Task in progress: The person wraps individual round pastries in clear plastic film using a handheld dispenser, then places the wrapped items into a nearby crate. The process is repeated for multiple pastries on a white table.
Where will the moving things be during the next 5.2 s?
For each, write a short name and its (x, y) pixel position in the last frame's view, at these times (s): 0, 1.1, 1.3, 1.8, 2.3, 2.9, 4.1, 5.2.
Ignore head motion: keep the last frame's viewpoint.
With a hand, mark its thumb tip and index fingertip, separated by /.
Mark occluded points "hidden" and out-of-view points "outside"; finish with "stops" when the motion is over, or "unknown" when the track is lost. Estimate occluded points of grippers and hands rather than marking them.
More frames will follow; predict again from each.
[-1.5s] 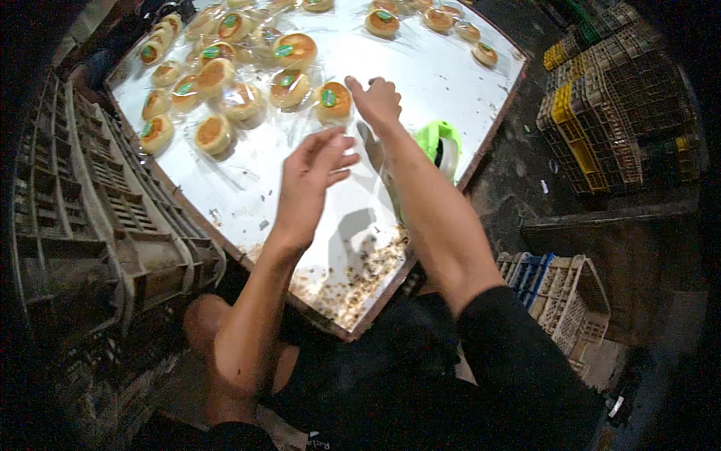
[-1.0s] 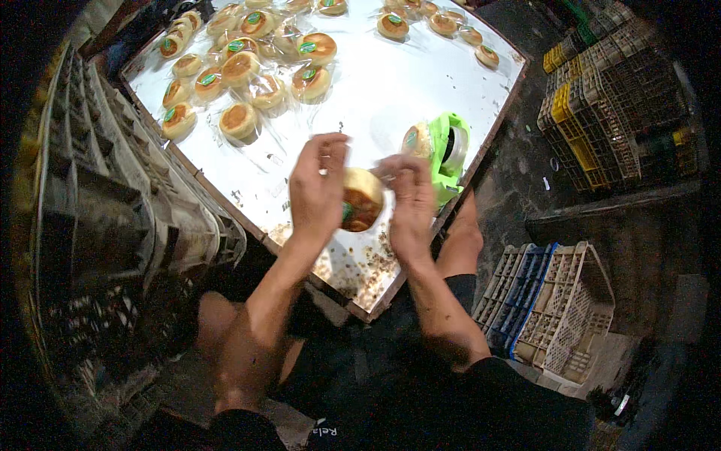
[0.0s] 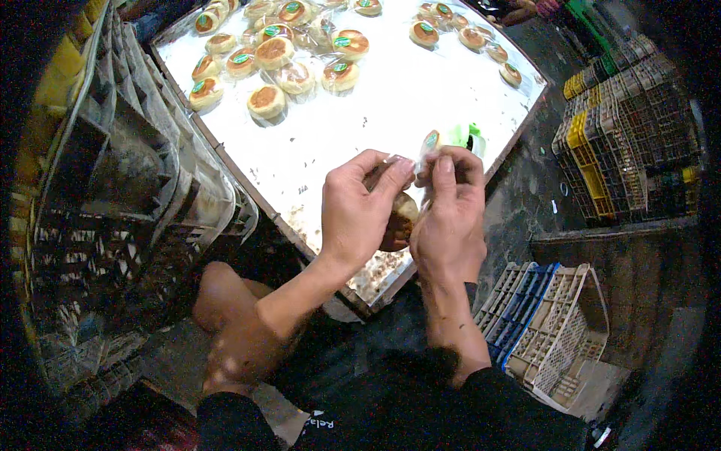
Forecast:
round pastry in clear wrapper: (397, 221) (395, 227) (404, 211) (412, 194) (400, 197) (454, 224) (426, 221) (443, 249)
left hand: (407, 168)/(400, 164) (403, 187)/(390, 170) (397, 178)/(387, 179) (386, 162)/(374, 160) (380, 165)/(366, 163) (434, 187)/(422, 181) (424, 186)/(416, 179) (440, 211)/(432, 207)
right hand: (442, 164)/(447, 151) (414, 195)/(421, 188) (422, 183)/(420, 179) (466, 174)/(464, 183) (421, 192)/(413, 195) (442, 201)/(441, 194) (485, 162)/(483, 167) (441, 217)/(434, 224)

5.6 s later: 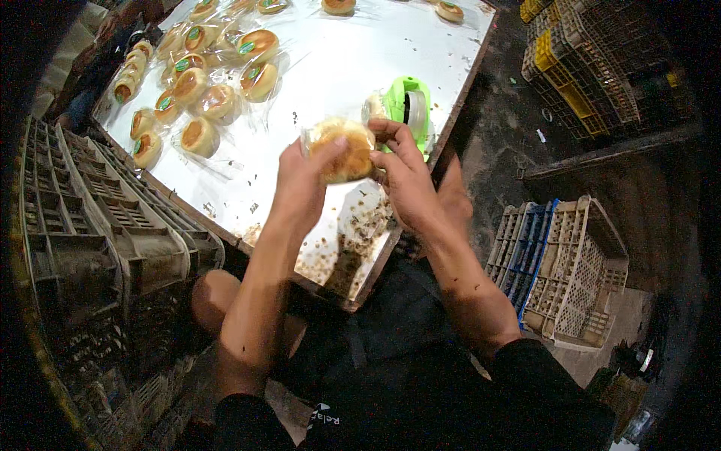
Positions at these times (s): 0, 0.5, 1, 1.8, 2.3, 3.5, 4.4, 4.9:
round pastry in clear wrapper: (341, 150) (364, 118) (361, 120) stops
round pastry in clear wrapper: (258, 45) (258, 45) (258, 45) (314, 195) (331, 247) (333, 226) (315, 211) (309, 193)
left hand: (342, 134)/(351, 128) (336, 88)/(353, 105) (259, 89)/(266, 97) (263, 144)/(284, 153) (272, 190)/(286, 196) (316, 200)/(258, 156) (284, 177)/(263, 184) (278, 163)/(263, 164)
right hand: (378, 147)/(378, 127) (449, 118)/(449, 110) (264, 45)/(305, 39) (316, 186)/(343, 147) (387, 177)/(380, 170) (336, 201)/(330, 191) (401, 154)/(412, 133) (421, 110)/(418, 120)

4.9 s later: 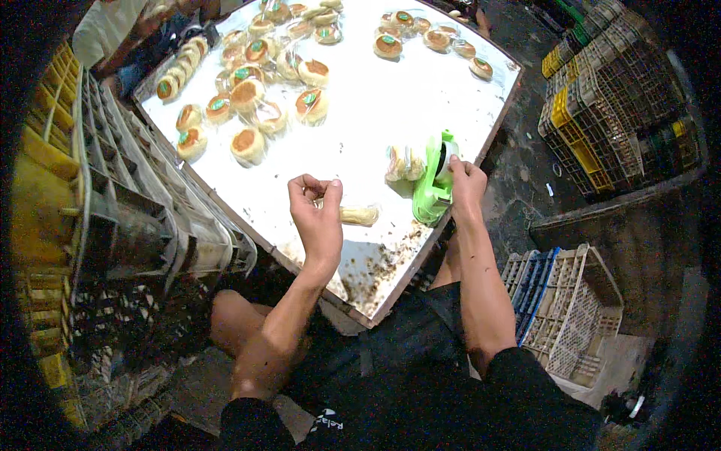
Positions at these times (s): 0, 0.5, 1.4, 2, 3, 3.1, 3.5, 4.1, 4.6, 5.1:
round pastry in clear wrapper: (356, 214) (357, 221) (379, 154) stops
round pastry in clear wrapper: (312, 106) (312, 106) (312, 106) (348, 154) (360, 232) (348, 229) (360, 246) (342, 238) (353, 254) (353, 253)
left hand: (335, 183)/(320, 181) (334, 194)/(318, 191) (350, 142)/(340, 141) (332, 152)/(326, 152) (336, 189)/(346, 191) (341, 196)/(339, 192) (352, 198)/(349, 193) (327, 202)/(322, 202) (338, 198)/(338, 188) (342, 207)/(305, 171)
right hand: (453, 158)/(447, 167) (371, 209)/(364, 210) (322, 96)/(346, 101) (371, 158)/(397, 132) (360, 218)/(380, 177) (351, 217)/(368, 177) (368, 209)/(376, 187) (338, 220)/(344, 194) (349, 229)/(347, 206) (353, 226)/(357, 210)

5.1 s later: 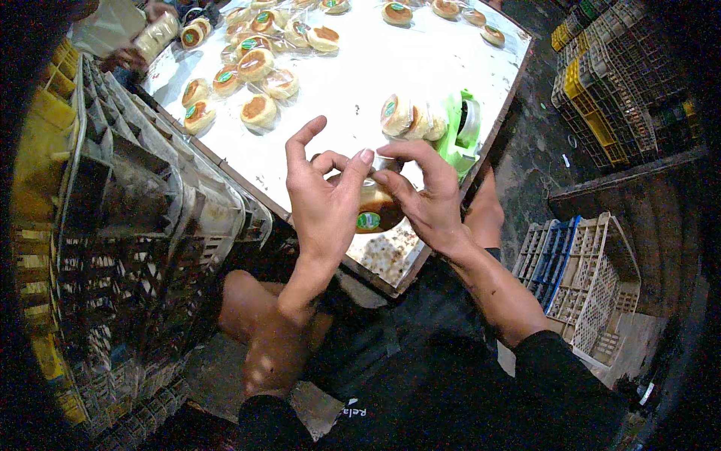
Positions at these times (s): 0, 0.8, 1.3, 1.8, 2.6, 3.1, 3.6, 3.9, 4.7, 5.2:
round pastry in clear wrapper: (376, 207) (381, 188) (373, 186) (382, 191) (377, 104) stops
round pastry in clear wrapper: (323, 38) (323, 38) (323, 38) (323, 38) (321, 36) (323, 107) (364, 154) (389, 193) (366, 207) (373, 207)
left hand: (364, 154)/(323, 120) (362, 150)/(343, 145) (352, 152)/(338, 147) (366, 148)/(350, 140) (352, 73)/(347, 79) (269, 95)/(301, 91) (328, 122)/(329, 130) (331, 126)/(335, 135) (358, 154)/(347, 150) (361, 165)/(309, 126)
right hand: (376, 176)/(380, 158) (472, 154)/(477, 151) (463, 160)/(456, 169) (389, 160)/(376, 153) (309, 55)/(337, 28) (353, 105)/(357, 90) (461, 120)/(451, 116) (437, 131)/(431, 130) (367, 181)/(367, 148) (386, 177)/(380, 158)

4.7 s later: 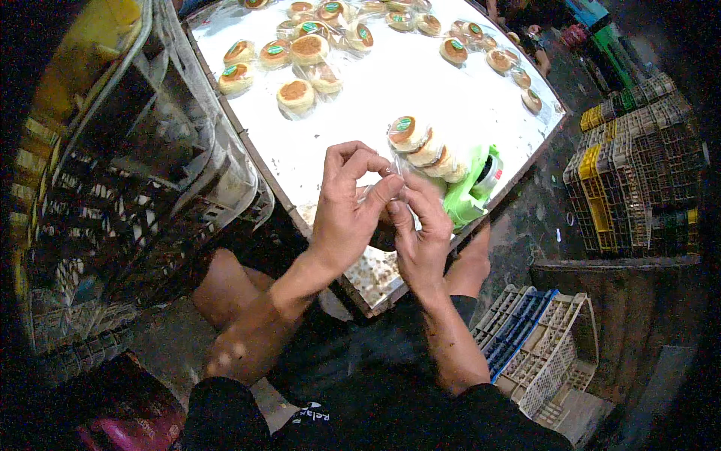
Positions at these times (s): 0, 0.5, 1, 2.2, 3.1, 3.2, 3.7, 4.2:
round pastry in clear wrapper: (383, 228) (387, 230) (390, 217) (391, 206) (392, 129) (392, 123) stops
round pastry in clear wrapper: (309, 50) (309, 50) (309, 50) (309, 50) (309, 50) (309, 50) (375, 170) (405, 218)
left hand: (393, 177)/(383, 169) (391, 188)/(353, 133) (391, 196)/(383, 185) (389, 172)/(372, 164) (363, 100)/(328, 84) (325, 110)/(268, 83) (365, 120)/(361, 124) (392, 157)/(395, 181)
right hand: (389, 203)/(401, 173) (406, 206)/(409, 186) (409, 192)/(414, 187) (399, 195)/(397, 194) (357, 87)/(359, 77) (324, 88)/(331, 72) (406, 151)/(413, 129) (494, 183)/(480, 181)

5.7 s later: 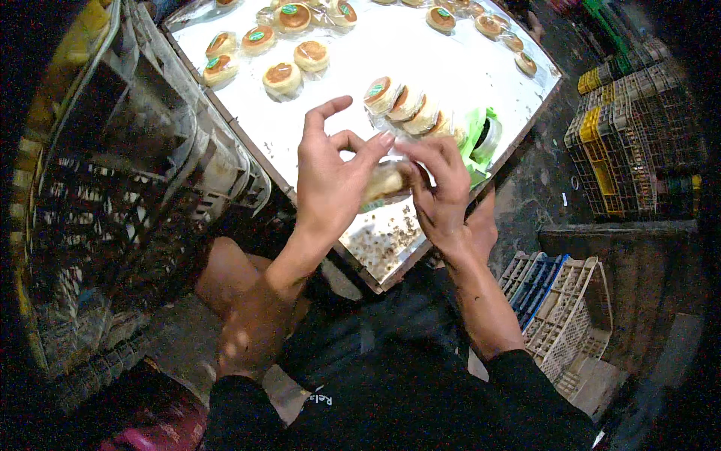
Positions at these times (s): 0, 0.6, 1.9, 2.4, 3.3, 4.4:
round pastry in clear wrapper: (385, 183) (385, 184) (365, 91) (366, 83) stops
round pastry in clear wrapper: (311, 55) (311, 55) (311, 55) (309, 56) (374, 201) (375, 151)
left hand: (389, 141)/(351, 107) (365, 138)/(354, 134) (372, 91)/(356, 80) (349, 61)/(335, 60) (315, 96)/(341, 108) (331, 117)/(349, 125)
right hand: (399, 168)/(405, 153) (476, 156)/(491, 146) (389, 102)/(395, 91) (325, 51)/(340, 46) (395, 159)/(413, 128) (451, 116)/(442, 115)

